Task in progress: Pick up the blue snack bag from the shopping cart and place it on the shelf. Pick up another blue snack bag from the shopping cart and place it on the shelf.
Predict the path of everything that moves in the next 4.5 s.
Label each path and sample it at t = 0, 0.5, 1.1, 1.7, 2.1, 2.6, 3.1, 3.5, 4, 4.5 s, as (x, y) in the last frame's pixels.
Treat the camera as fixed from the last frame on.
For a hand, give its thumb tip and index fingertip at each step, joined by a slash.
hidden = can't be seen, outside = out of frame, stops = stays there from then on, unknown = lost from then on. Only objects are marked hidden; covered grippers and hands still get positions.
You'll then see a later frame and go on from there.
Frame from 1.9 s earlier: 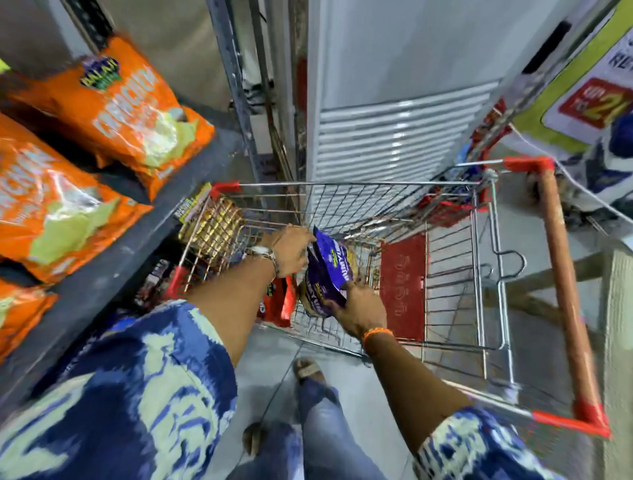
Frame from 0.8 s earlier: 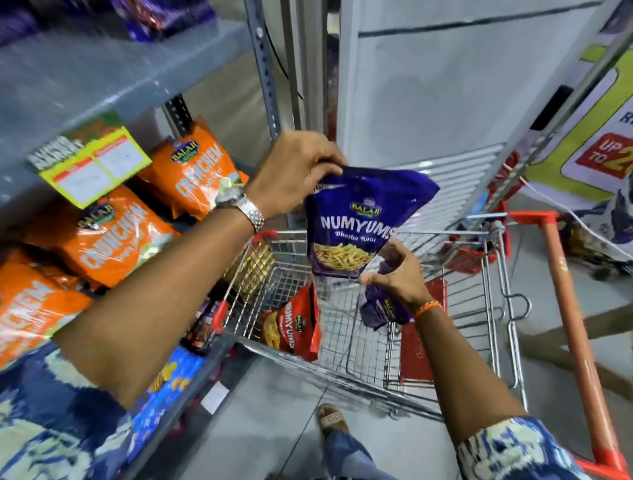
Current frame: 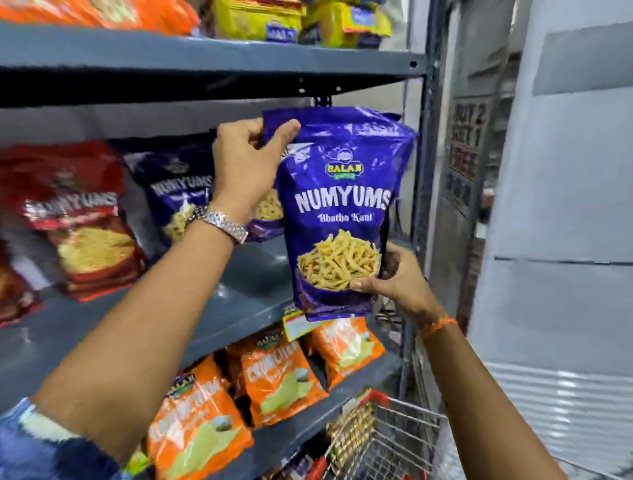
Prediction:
blue Numyums snack bag: (339, 213) (272, 188) (270, 195) (280, 196) stops
blue Numyums snack bag: outside outside outside outside outside outside outside outside (478, 430) (465, 379)
left hand: (292, 120)/(276, 155) (226, 113)/(220, 142) (230, 133)/(222, 147) (211, 139)/(196, 145) (379, 275)/(375, 271) outside outside outside/(487, 464) (485, 379)/(480, 373) (413, 313)/(410, 312)
right hand: (349, 288)/(350, 253) (295, 237)/(293, 213) (292, 236)/(288, 216) (338, 254)/(342, 219) (543, 405)/(530, 375) outside outside outside outside/(474, 459) (463, 454)/(457, 421)

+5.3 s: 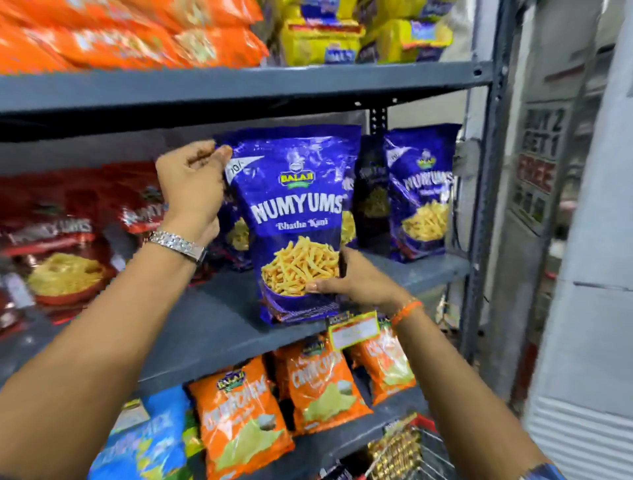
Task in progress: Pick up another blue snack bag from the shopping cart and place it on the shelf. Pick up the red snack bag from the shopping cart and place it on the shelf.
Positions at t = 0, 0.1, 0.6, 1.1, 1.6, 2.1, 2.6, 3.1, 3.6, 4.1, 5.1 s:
blue Numyums snack bag: (295, 224) (277, 219) (244, 222) stops
red Numyums snack bag: outside outside outside outside outside outside outside outside (465, 454) (465, 469) (108, 323)
left hand: (230, 153)/(225, 153) (211, 151)/(205, 153) (187, 172)/(184, 173) (191, 174)/(186, 173) (223, 206)/(191, 184) (424, 409)/(420, 383) outside outside (443, 400)/(441, 393) (434, 399)/(431, 398) outside
right hand: (309, 290)/(311, 265) (287, 278)/(289, 255) (259, 266)/(264, 247) (264, 268)/(274, 248) (349, 300)/(348, 265) outside outside outside outside outside (149, 399)/(159, 337)

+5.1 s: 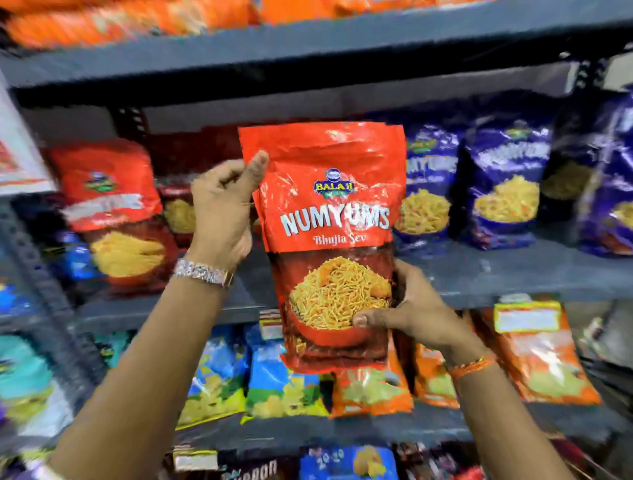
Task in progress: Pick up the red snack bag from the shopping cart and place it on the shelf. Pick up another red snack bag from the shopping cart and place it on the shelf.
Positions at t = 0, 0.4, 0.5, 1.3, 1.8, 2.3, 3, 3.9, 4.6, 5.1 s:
red Numyums snack bag: (331, 245) (246, 196) (243, 197) (238, 198) (245, 199) stops
red Numyums snack bag: outside outside outside outside outside outside outside outside (580, 451) (508, 360)
left hand: (266, 155)/(259, 176) (187, 134)/(185, 144) (190, 135)/(192, 144) (215, 123)/(174, 145) (502, 256)/(434, 208) outside outside outside (531, 349)/(520, 338) (456, 255)/(458, 252)
right hand: (348, 317)/(351, 270) (260, 251)/(267, 217) (255, 248)/(260, 214) (275, 236)/(288, 208) outside/(622, 353) outside outside outside outside (534, 427)/(512, 394)

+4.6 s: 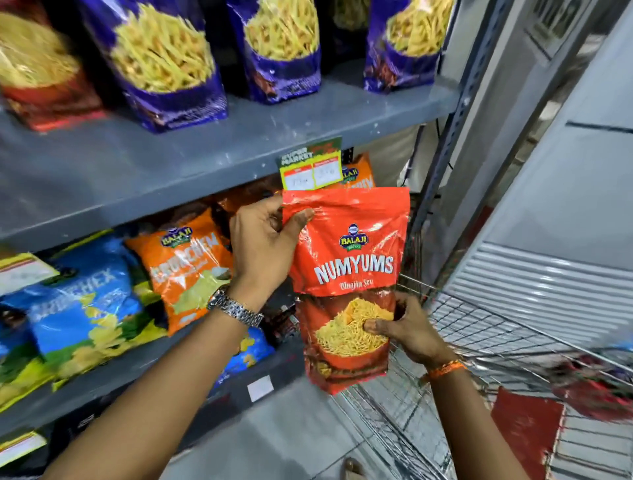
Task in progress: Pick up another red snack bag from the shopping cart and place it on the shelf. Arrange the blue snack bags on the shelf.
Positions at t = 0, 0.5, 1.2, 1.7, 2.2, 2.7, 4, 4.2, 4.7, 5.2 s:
blue Numyums snack bag: (278, 38) (278, 38) (278, 38) (278, 38) (278, 38) (278, 38) (278, 38) outside outside outside
blue Numyums snack bag: (158, 54) (158, 54) (158, 54) (158, 54) (158, 54) (158, 54) (158, 54) (146, 11) (146, 16) (153, 27)
red Numyums snack bag: (348, 287) (233, 237) outside outside outside outside outside stops
left hand: (309, 208)/(303, 199) (150, 100)/(146, 92) outside outside outside outside (130, 145)/(76, 93) (196, 117)/(138, 77) (195, 92)/(133, 71) (201, 101)/(129, 74)
right hand: (361, 327)/(359, 308) (282, 297)/(284, 263) outside outside outside/(19, 83) outside/(22, 94) (261, 75)/(303, 54) (277, 66)/(327, 30) (275, 46)/(303, 19) (309, 53)/(329, 20)

